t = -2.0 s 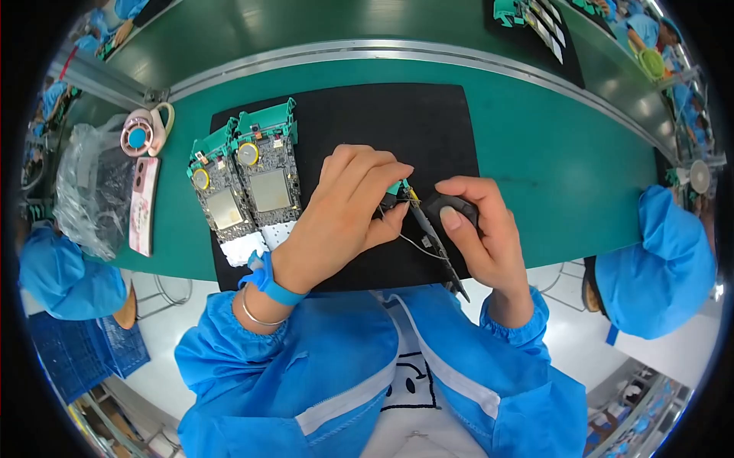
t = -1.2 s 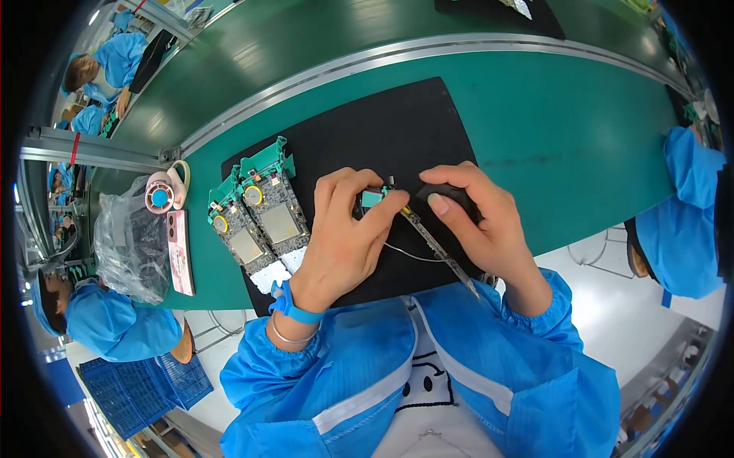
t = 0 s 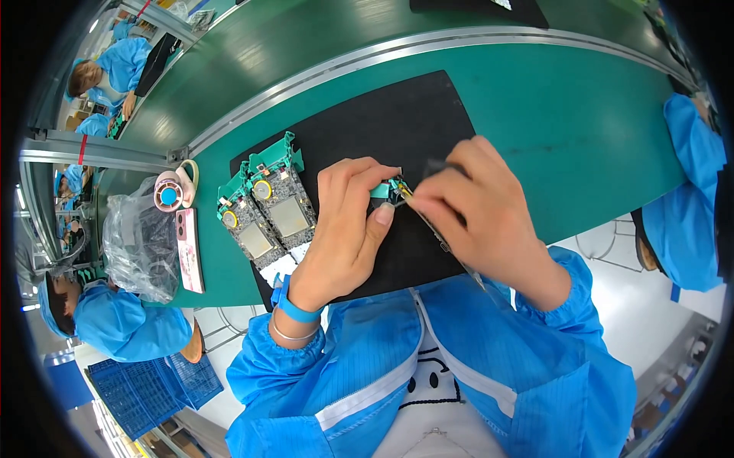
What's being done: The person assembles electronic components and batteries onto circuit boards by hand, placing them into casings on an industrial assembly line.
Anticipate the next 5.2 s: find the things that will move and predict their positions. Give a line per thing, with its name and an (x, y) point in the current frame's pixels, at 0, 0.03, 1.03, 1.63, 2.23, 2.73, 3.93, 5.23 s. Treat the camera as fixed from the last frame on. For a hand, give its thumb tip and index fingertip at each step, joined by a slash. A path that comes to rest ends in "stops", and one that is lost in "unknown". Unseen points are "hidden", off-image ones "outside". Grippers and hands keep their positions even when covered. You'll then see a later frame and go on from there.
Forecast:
small black pressing tool: (442, 172) (442, 166) (435, 209) (442, 201) (441, 240) (440, 238) (465, 211) hidden
circuit board with green bracket: (436, 231) (436, 231) (416, 197) (412, 198) (404, 203) (402, 202) (411, 199) (394, 205)
left hand: (389, 211)/(392, 169) (389, 211)/(392, 171) (393, 227)/(405, 250) (396, 227)/(406, 244) (401, 226)/(410, 241) (402, 225)/(410, 241) (415, 219)/(416, 247) (406, 214)/(401, 234)
right hand: (422, 198)/(432, 194) (420, 194)/(429, 190) (416, 238)/(422, 228) (422, 222)/(425, 217) (423, 231)/(422, 216) (422, 227)/(422, 213) (442, 229)/(450, 230) (476, 213)/(464, 208)

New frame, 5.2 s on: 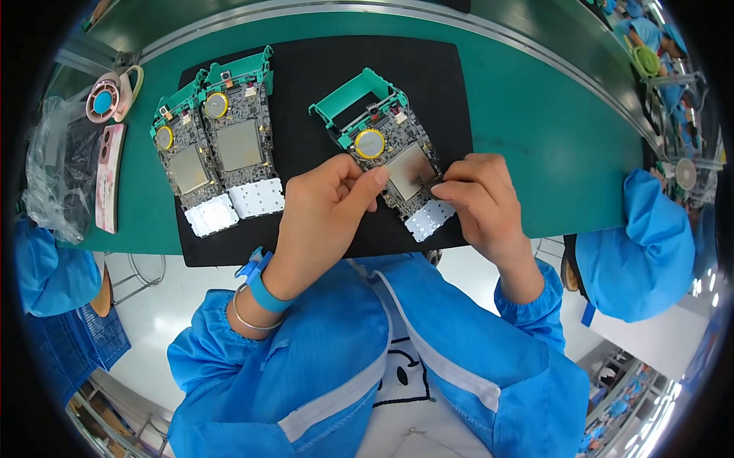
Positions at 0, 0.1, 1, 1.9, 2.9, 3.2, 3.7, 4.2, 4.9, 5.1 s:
small black pressing tool: hidden hidden (424, 189) (425, 181) (448, 208) (393, 230) (476, 158) (516, 195) (533, 191) (531, 187)
circuit board with green bracket: (392, 155) (393, 155) (382, 144) (383, 146) (380, 156) (366, 144) (249, 119) (379, 123) (432, 117) (425, 111)
circuit board with green bracket: (186, 160) (186, 160) (186, 160) (186, 160) (186, 160) (186, 160) (186, 160) (247, 141) (291, 114) (286, 110)
circuit board with green bracket: (240, 133) (240, 133) (240, 133) (240, 133) (240, 133) (240, 133) (240, 133) (317, 129) (367, 119) (361, 115)
black foam mat: (321, 143) (321, 143) (321, 143) (321, 143) (321, 143) (321, 143) (315, 140) (362, 146) (400, 136) (394, 132)
left hand: (380, 173)/(365, 195) (383, 173)/(366, 194) (392, 169)/(369, 190) (380, 166)/(366, 184) outside unknown
right hand: (452, 191)/(448, 182) (451, 197)/(441, 189) (407, 190)/(408, 175) (404, 178)/(414, 168) (435, 206)/(439, 199) (382, 232)/(386, 229) (464, 163)/(463, 148) (518, 192)/(512, 195) (534, 190)/(527, 192) (531, 186)/(525, 187)

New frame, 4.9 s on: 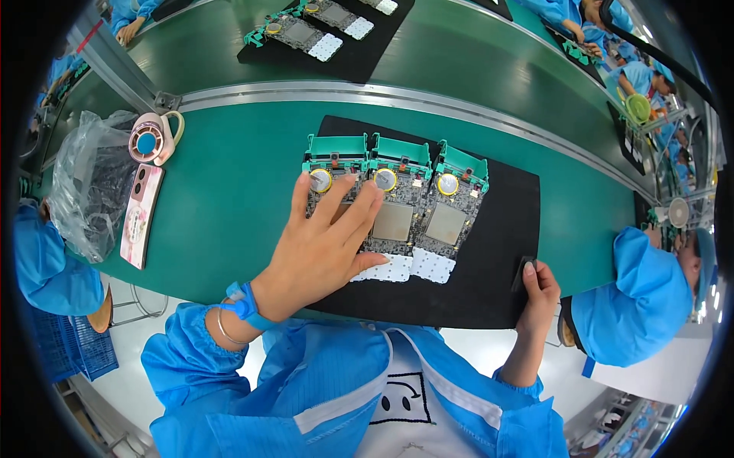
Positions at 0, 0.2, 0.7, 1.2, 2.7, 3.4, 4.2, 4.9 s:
small black pressing tool: (528, 264) (526, 261) (528, 241) hidden (416, 185) (414, 189) (417, 196) (416, 197)
circuit board with green bracket: (450, 215) (445, 211) (461, 183) (473, 55) (369, 17) stops
circuit board with green bracket: (333, 200) (329, 197) (353, 163) (405, 39) (302, 12) stops
circuit board with green bracket: (395, 210) (390, 206) (405, 173) (437, 48) (335, 15) stops
black foam mat: (419, 223) (414, 220) (441, 197) (464, 71) (369, 34) stops
left hand: (376, 261)/(373, 202) (368, 254)/(370, 200) (375, 278)/(386, 244) (391, 264)/(401, 229) (391, 206)/(382, 202) (391, 211)/(383, 211) (392, 223)/(387, 230) (393, 228)/(387, 232)
right hand: (528, 264)/(522, 265) (526, 260)/(521, 261) (531, 238)/(525, 236) (528, 93)/(527, 96) (406, 209)/(400, 208) (406, 210)/(399, 211) (403, 225)/(399, 215) (403, 228)/(399, 219)

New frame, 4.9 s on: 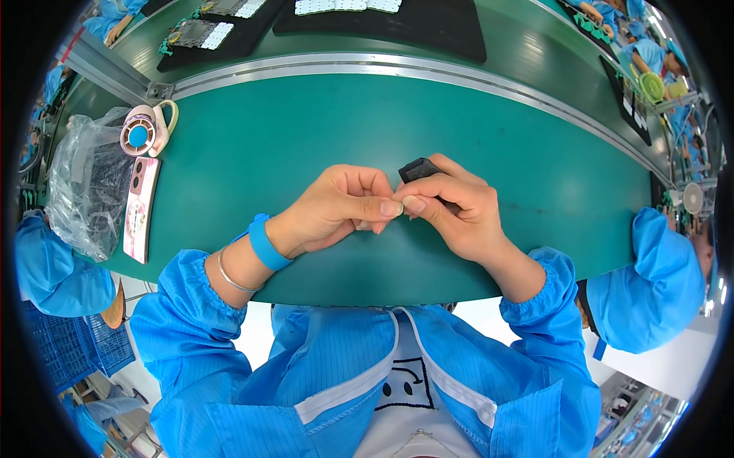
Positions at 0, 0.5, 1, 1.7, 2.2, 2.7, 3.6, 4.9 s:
small black pressing tool: (417, 172) (420, 175) (422, 186) hidden hidden hidden (530, 118) hidden
black foam mat: hidden hidden hidden hidden hidden hidden (560, 90) (465, 161)
circuit board with green bracket: hidden hidden hidden hidden hidden hidden (528, 65) (387, 157)
circuit board with green bracket: hidden hidden hidden hidden hidden hidden (577, 93) (469, 177)
left hand: (392, 205)/(387, 210) (394, 209)/(390, 210) (374, 228)/(379, 233) (296, 217)/(312, 219) (203, 199)/(282, 204) (208, 183)/(290, 175) (287, 113)/(297, 135) (295, 133)/(299, 131)
right hand: (405, 206)/(400, 196) (406, 211)/(402, 200) (407, 222)/(401, 211) (614, 135)/(617, 128) unknown

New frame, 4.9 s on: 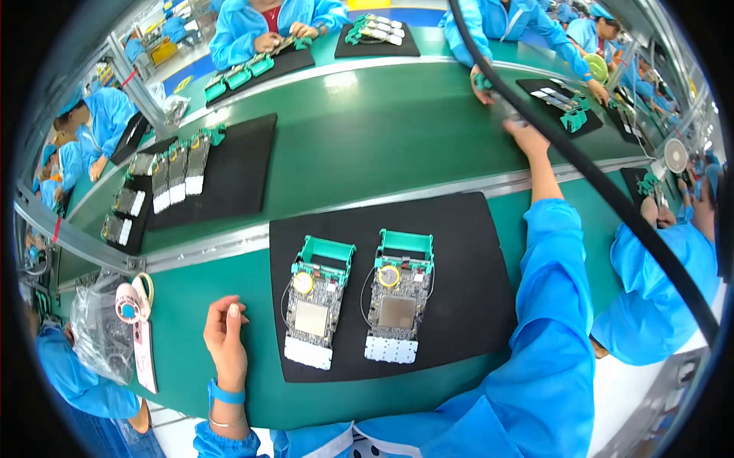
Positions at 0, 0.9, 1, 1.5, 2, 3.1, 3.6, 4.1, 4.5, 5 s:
small black pressing tool: hidden (545, 283) (536, 295) (459, 352) (357, 402) (374, 414) (358, 405) (325, 364) (332, 377) (329, 369)
black foam mat: (390, 284) (392, 284) (378, 304) (346, 339) stops
circuit board with green bracket: (314, 303) (331, 286) (316, 309) (304, 351) (334, 353) (332, 352) (341, 384) (334, 358) (345, 378) (343, 380)
circuit board with green bracket: (398, 298) (404, 287) (386, 310) (369, 329) stops
circuit board with green bracket: (505, 106) (463, 288) (444, 308) (420, 321) stops
left hand: (232, 304)/(237, 298) (302, 340)/(280, 301) (286, 360)/(267, 325) (283, 400)/(265, 380) (332, 399)/(311, 389) (318, 394)/(305, 392) (285, 405)/(286, 371) (298, 376)/(295, 353) (300, 372)/(295, 352) (297, 371)/(299, 357)
right hand: (505, 126)/(527, 124) (525, 290)/(534, 272) (516, 305)/(522, 285) (352, 429)/(326, 415) (351, 405)/(354, 380) (352, 402)/(347, 385) (347, 431)/(342, 402) (312, 366)/(312, 351) (328, 380)/(318, 357) (322, 371)/(315, 351)

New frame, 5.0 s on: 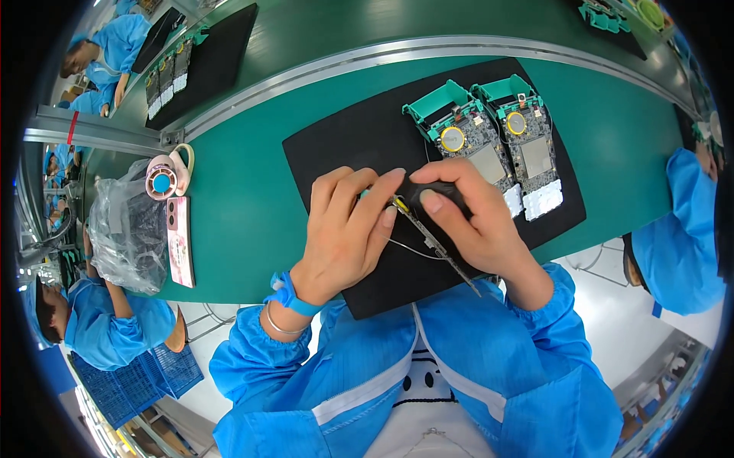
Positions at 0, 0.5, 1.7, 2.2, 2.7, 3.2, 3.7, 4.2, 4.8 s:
small black pressing tool: (436, 197) (443, 226) (429, 177) (432, 219) (431, 218) (431, 229) (424, 259) (420, 257) (451, 234)
circuit board with green bracket: (427, 234) (421, 240) (422, 240) (403, 213) stops
left hand: (385, 213)/(397, 185) (381, 218)/(389, 204) (383, 222)/(384, 189) (363, 245)/(352, 228) (381, 239)/(387, 257) (383, 238)/(388, 257) (387, 236)/(391, 254) (387, 237)/(391, 254) (392, 237)/(391, 262)
right hand: (427, 201)/(420, 174) (424, 224)/(418, 204) (407, 206)/(420, 204) (405, 249)/(410, 238) (408, 245)/(411, 239) (412, 238)/(413, 232) (404, 247)/(408, 232) (402, 241)/(407, 232) (423, 257)/(434, 253)

